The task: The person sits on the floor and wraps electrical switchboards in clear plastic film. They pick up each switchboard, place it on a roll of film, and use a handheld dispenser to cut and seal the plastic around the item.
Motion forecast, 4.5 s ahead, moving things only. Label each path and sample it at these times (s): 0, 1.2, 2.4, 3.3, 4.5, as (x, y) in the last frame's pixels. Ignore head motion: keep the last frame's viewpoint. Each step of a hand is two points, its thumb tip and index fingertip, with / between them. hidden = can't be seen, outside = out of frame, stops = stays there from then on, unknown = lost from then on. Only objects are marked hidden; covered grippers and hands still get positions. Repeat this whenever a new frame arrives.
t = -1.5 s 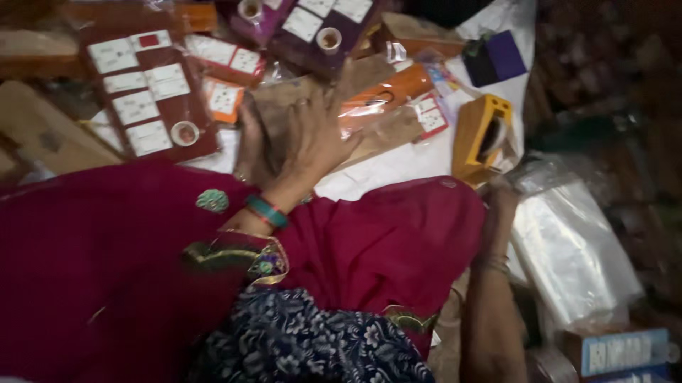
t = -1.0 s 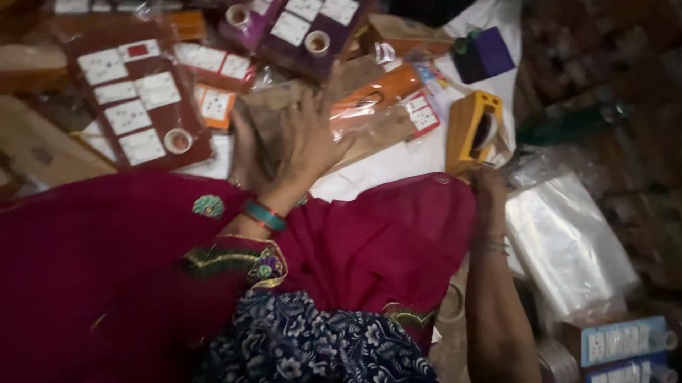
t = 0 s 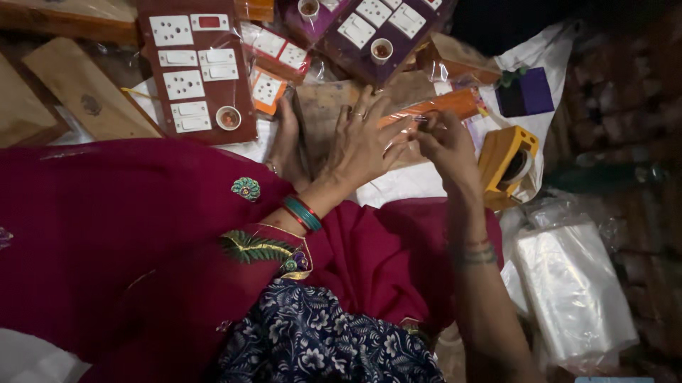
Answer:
blue-faced switchboard with orange wooden sides in clear plastic: (426, 117) (409, 121) (425, 113) (425, 113) (443, 112)
left hand: (403, 144)/(409, 118) (375, 140)/(358, 93) (364, 16)/outside (313, 170)/(312, 150) (430, 117)/(392, 37)
right hand: (419, 135)/(428, 128) (379, 161)/(385, 162) (386, 166)/(387, 159) (385, 161)/(388, 162) (527, 176)/(526, 174)

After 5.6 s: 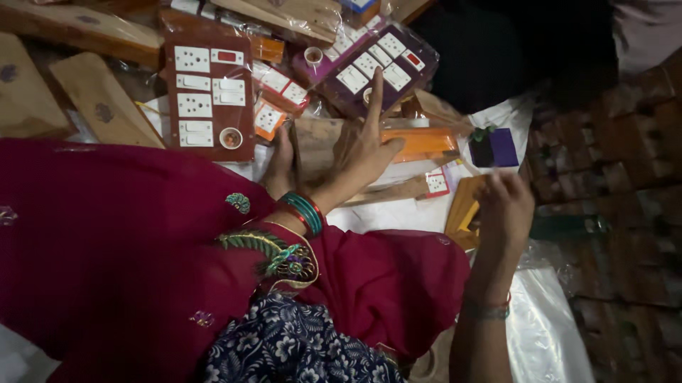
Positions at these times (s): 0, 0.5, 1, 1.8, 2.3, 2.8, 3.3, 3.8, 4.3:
left hand: (399, 142)/(373, 67) (391, 137)/(365, 62) (406, 136)/(410, 123) (377, 117)/(378, 111) (385, 139)/(380, 117) (387, 160)/(372, 115) (381, 170)/(393, 133) (396, 156)/(405, 129) (396, 156)/(403, 129)
right hand: (491, 179)/(486, 180) (399, 118)/(408, 111) (415, 145)/(434, 130) (405, 167)/(418, 118) (390, 163)/(395, 130) (387, 158)/(390, 135) (486, 177)/(486, 168) (490, 219)/(486, 219) (489, 250)/(484, 254)

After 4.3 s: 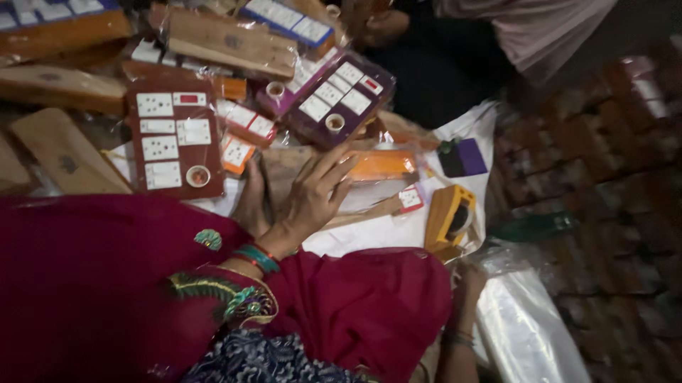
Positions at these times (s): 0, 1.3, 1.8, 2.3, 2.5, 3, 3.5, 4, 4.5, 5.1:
blue-faced switchboard with orange wooden sides in clear plastic: (375, 174) (372, 173) (385, 181) (357, 201) (358, 195) (345, 198) (349, 198) (363, 188) (370, 187) (357, 187)
left hand: (351, 181)/(354, 155) (349, 175)/(354, 150) (384, 212)/(377, 163) (364, 150)/(357, 137) (344, 143)/(339, 144) (321, 142)/(322, 135) (335, 153)/(326, 146) (340, 198)/(336, 153) (348, 211)/(344, 159) (333, 209)/(325, 161)
right hand: (464, 261)/(460, 265) (371, 158)/(385, 136) (405, 177)/(431, 157) (360, 199)/(370, 131) (353, 193)/(354, 122) (336, 152)/(331, 139) (342, 147)/(338, 137) (355, 126)/(351, 111) (475, 227)/(477, 229) (463, 254)/(461, 256)

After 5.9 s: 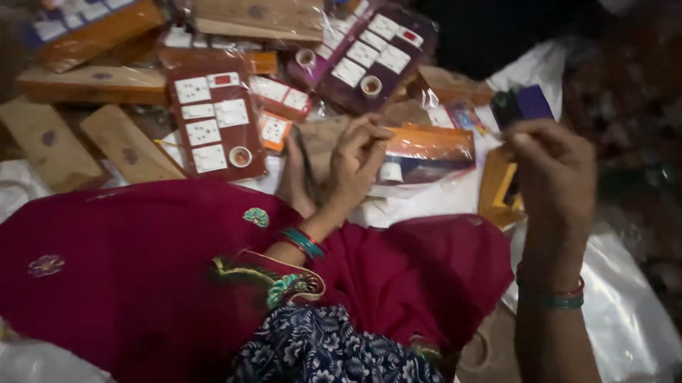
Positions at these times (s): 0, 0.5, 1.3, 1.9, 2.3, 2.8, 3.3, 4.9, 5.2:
blue-faced switchboard with orange wooden sides in clear plastic: (424, 155) (434, 155) (420, 161) (393, 184) (385, 188) (382, 189) (382, 187) (399, 178) (385, 138)
left hand: (384, 141)/(385, 125) (394, 143)/(393, 103) (372, 176)/(360, 142) (368, 207)/(355, 184) (361, 241)/(344, 209) (358, 244)/(358, 216) (337, 199)/(347, 204) (375, 216)/(372, 200) (366, 195)/(352, 177)
right hand: (515, 144)/(509, 140) (401, 124)/(410, 100) (416, 195)/(419, 180) (417, 194)/(406, 195) (413, 197)/(401, 200) (425, 186)/(410, 191) (425, 182)/(411, 184) (454, 184)/(434, 173) unknown

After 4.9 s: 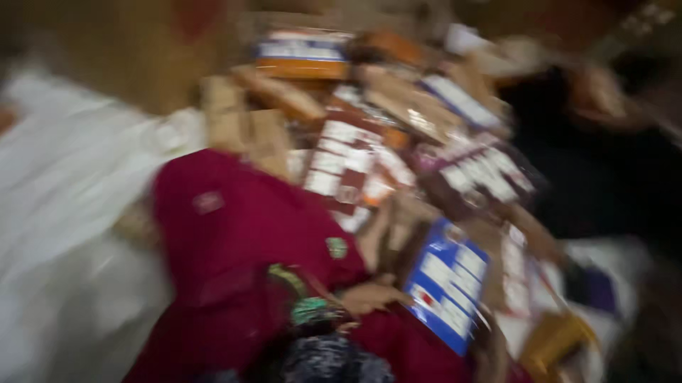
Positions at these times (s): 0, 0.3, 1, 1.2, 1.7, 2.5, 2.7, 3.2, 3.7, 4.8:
blue-faced switchboard with orange wooden sides in clear plastic: (445, 285) (453, 246) (426, 211) (436, 203) (403, 179) hidden hidden hidden hidden hidden
maroon-faced switchboard with orange wooden sides in clear plastic: (341, 165) (341, 165) (341, 165) (341, 165) (341, 165) (341, 165) (341, 165) (341, 165) (341, 165) (359, 159)
left hand: (411, 306)/(411, 290) (415, 283)/(405, 261) (389, 247)/(388, 226) (393, 244)/(392, 218) (168, 163)/(164, 132) (136, 197)/(137, 179) (127, 189)/(106, 175) (218, 174)/(209, 150) (263, 180)/(249, 154) (348, 156)/(347, 143)

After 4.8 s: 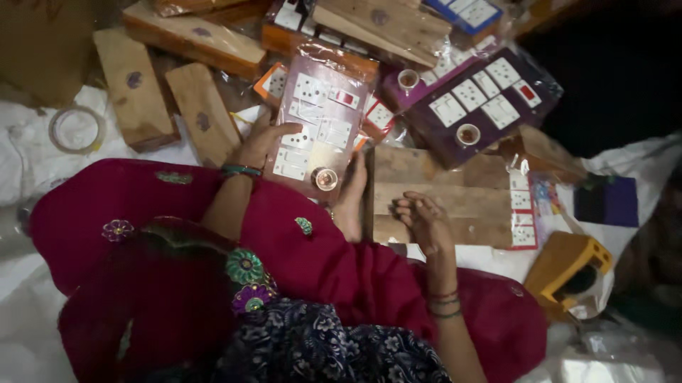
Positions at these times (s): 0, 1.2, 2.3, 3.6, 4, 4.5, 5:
maroon-faced switchboard with orange wooden sides in clear plastic: (318, 126) (420, 209) (440, 217) (435, 185) (438, 189) (462, 167) (433, 212)
left hand: (302, 125)/(301, 106) (433, 172)/(409, 142) (414, 174)/(404, 101) (413, 164)/(389, 123) (383, 149)/(384, 135) (461, 174)/(459, 173) (428, 236)/(430, 225)
right hand: (419, 202)/(409, 196) (442, 253)/(446, 208) (519, 249)/(520, 241) (457, 181)/(457, 169) (448, 173)/(446, 167) (463, 160)/(459, 133) (456, 226)/(455, 216)

